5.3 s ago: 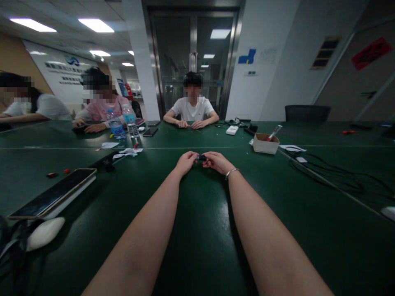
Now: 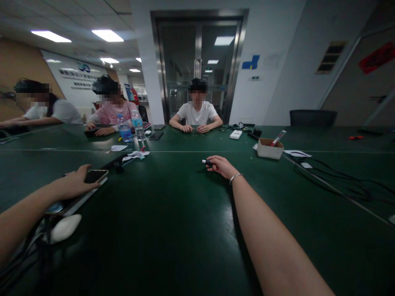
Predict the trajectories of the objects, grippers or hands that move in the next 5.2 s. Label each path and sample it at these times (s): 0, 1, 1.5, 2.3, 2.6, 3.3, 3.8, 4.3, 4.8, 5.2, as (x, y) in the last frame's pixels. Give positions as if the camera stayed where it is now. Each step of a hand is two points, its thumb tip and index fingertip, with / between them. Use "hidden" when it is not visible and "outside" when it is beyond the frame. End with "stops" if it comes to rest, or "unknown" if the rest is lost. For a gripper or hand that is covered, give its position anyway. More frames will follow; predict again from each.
left hand: (101, 179)/(91, 169) (61, 194)/(73, 180) (61, 196)/(72, 179) (65, 187)/(80, 178) (94, 169)/(95, 156) (210, 153)/(209, 154) (207, 161)/(204, 159) (204, 158)/(202, 159) stops

